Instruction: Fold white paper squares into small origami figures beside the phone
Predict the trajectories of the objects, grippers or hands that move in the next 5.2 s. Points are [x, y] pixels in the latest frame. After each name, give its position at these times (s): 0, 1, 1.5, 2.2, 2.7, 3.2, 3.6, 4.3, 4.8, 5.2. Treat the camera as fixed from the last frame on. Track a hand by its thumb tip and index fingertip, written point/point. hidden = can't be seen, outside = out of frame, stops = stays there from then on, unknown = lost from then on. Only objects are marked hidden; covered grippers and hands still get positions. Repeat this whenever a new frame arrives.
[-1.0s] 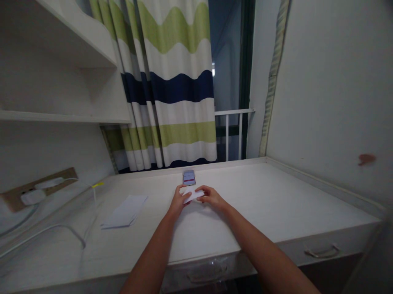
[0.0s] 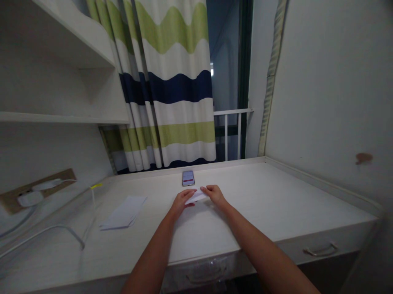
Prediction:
left hand: [195, 192]/[197, 191] [193, 190]/[193, 188] [196, 192]/[193, 189] [195, 193]/[194, 188] [194, 190]/[192, 184] [191, 190]/[191, 186] [187, 189]/[187, 187] [194, 194]/[194, 190] stops
right hand: [200, 188]/[207, 196] [202, 186]/[200, 186] [200, 187]/[198, 188] [197, 193]/[199, 194] [199, 192]/[199, 192] [201, 190]/[201, 190] [202, 189]/[201, 183] [201, 191]/[198, 189] stops

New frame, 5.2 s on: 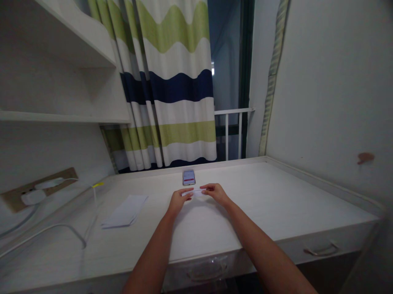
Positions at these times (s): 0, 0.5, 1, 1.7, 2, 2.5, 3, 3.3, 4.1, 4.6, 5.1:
folded white origami paper: [197, 191] [198, 193] [199, 196] [200, 201] [198, 201] [199, 197] stops
left hand: [194, 193]/[194, 189] [194, 194]/[195, 193] [197, 194]/[197, 196] [201, 198]/[199, 201] [200, 196]/[198, 202] [197, 194]/[197, 200] [197, 194]/[198, 198] [199, 197]/[199, 199] [200, 197]/[195, 193] stops

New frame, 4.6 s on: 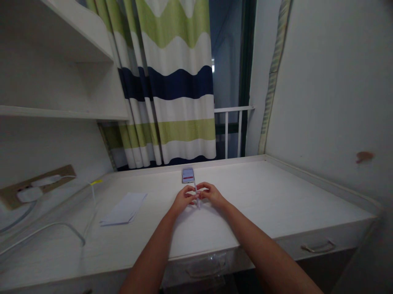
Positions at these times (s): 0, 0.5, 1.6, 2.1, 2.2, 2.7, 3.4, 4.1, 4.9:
left hand: [199, 196]/[195, 192] [199, 198]/[195, 191] [194, 193]/[195, 189] [195, 193]/[197, 187] [195, 193]/[198, 186] [197, 191]/[196, 186] [198, 192]/[198, 194] [194, 188]/[194, 189] [195, 192]/[193, 191]
right hand: [197, 193]/[197, 189] [198, 194]/[196, 190] [201, 192]/[196, 188] [201, 191]/[196, 186] [201, 191]/[196, 186] [200, 186]/[196, 185] [199, 187]/[200, 190] [201, 185]/[201, 189] [195, 193]/[199, 197]

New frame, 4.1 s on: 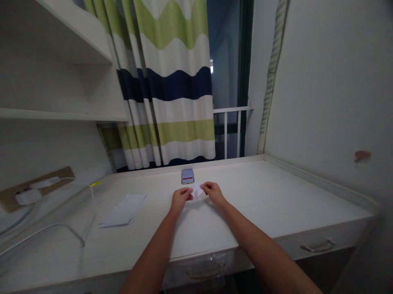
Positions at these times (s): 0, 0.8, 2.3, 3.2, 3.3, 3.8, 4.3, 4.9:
folded white origami paper: [198, 193] [194, 190] [191, 191] [195, 194] [196, 194] [195, 199] stops
right hand: [201, 186]/[201, 190] [194, 194]/[199, 197] [194, 196]/[196, 200] [197, 190]/[196, 189] [198, 191]/[197, 187] [195, 195]/[197, 194] [197, 193]/[197, 195] [194, 194]/[195, 195]

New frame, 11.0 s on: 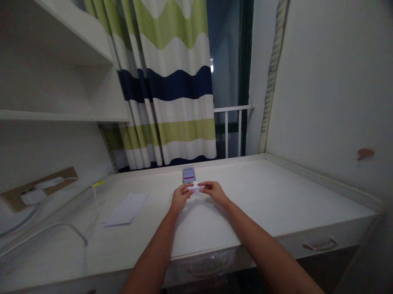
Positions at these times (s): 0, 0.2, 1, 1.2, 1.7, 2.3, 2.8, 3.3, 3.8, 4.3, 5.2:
left hand: [195, 191]/[194, 186] [195, 191]/[194, 185] [195, 190]/[195, 188] [194, 190]/[195, 188] [195, 190]/[194, 190] [198, 191]/[198, 189] [200, 194]/[196, 192] [199, 193]/[194, 190] [194, 193]/[194, 188] [198, 192]/[193, 186] [203, 199]/[200, 200]

